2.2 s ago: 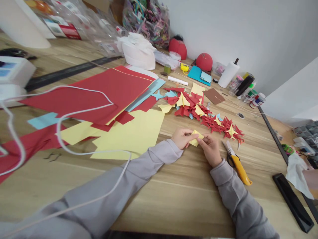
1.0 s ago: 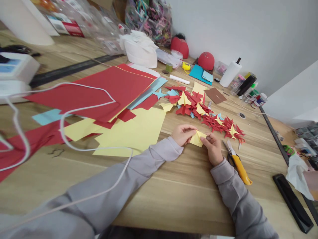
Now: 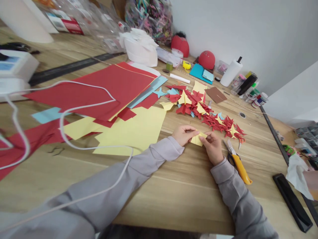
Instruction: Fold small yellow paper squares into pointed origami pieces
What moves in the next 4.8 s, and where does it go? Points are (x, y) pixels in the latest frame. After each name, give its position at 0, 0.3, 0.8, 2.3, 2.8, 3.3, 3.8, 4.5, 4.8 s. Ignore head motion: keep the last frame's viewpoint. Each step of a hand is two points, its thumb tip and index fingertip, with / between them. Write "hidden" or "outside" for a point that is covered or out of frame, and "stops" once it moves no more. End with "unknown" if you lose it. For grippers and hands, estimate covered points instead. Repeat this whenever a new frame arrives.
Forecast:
right hand: (200, 138)/(202, 137) (199, 138)/(202, 137) (201, 137)/(203, 136) (200, 137)/(202, 141) (200, 138)/(204, 142) (200, 139)/(204, 142) (201, 138)/(205, 141) (204, 135)/(203, 139) (205, 134)/(202, 140)

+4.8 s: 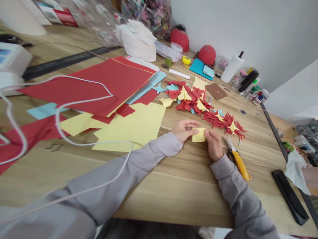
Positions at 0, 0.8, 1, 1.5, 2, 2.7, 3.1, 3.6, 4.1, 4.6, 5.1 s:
right hand: (205, 131)/(203, 136) (200, 134)/(200, 135) (200, 135)/(201, 136) (201, 136)/(203, 138) (205, 134)/(203, 137) (200, 137)/(200, 138) (201, 136)/(200, 138) (204, 133)/(203, 135) (200, 134)/(200, 134) (201, 134)/(200, 136) (203, 133)/(203, 134)

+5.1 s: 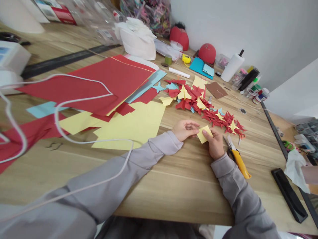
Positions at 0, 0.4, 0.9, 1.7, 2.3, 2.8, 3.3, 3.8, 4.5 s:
left hand: (202, 133)/(200, 126) (202, 132)/(201, 126) (200, 129)/(200, 125) (202, 131)/(202, 126) (202, 141)/(202, 130) (204, 139)/(201, 133) (203, 136)/(200, 128) (203, 137)/(200, 127) (201, 142)/(203, 132)
right hand: (203, 132)/(203, 133) (204, 132)/(203, 133) (205, 131)/(204, 131) (204, 131)/(204, 133) (207, 130)/(208, 132) (200, 134)/(199, 133) (204, 131)/(202, 135) (207, 129)/(202, 134) (197, 136)/(198, 136)

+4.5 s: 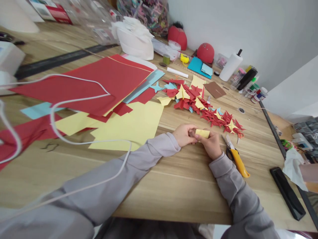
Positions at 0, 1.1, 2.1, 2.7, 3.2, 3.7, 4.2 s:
small folded yellow paper square: (202, 133) (197, 126) (197, 127) (199, 132) stops
left hand: (200, 142)/(201, 131) (200, 130)/(198, 126) stops
right hand: (195, 136)/(197, 136) (211, 126)/(205, 131) (201, 134)/(199, 134) (202, 130)/(201, 127) (201, 131)/(201, 126) (202, 130)/(202, 125) (202, 131)/(201, 129)

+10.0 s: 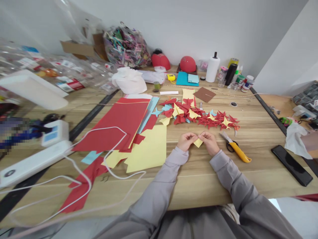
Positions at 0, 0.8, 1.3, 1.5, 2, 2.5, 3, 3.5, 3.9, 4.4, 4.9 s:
small folded yellow paper square: (198, 143) (200, 140) (199, 139) (199, 140) (199, 143) (200, 140) (197, 139) (197, 136) (198, 135) stops
left hand: (199, 137)/(197, 138) (197, 135)/(195, 135) (197, 134)/(195, 135) (197, 135)/(195, 134) (198, 136)/(198, 137) (199, 137)/(198, 134) (197, 136)/(196, 133) (195, 133)/(192, 134) (194, 132)/(193, 132) (197, 136)/(196, 133) (196, 135)/(195, 132)
right hand: (199, 136)/(200, 139) (203, 133)/(205, 136) (202, 133)/(203, 136) (201, 133)/(203, 137) (199, 136)/(201, 138) (202, 133)/(204, 138) (200, 135)/(200, 137) (199, 136)/(200, 136) (201, 134)/(202, 131) (200, 134)/(198, 134) (204, 131)/(199, 133)

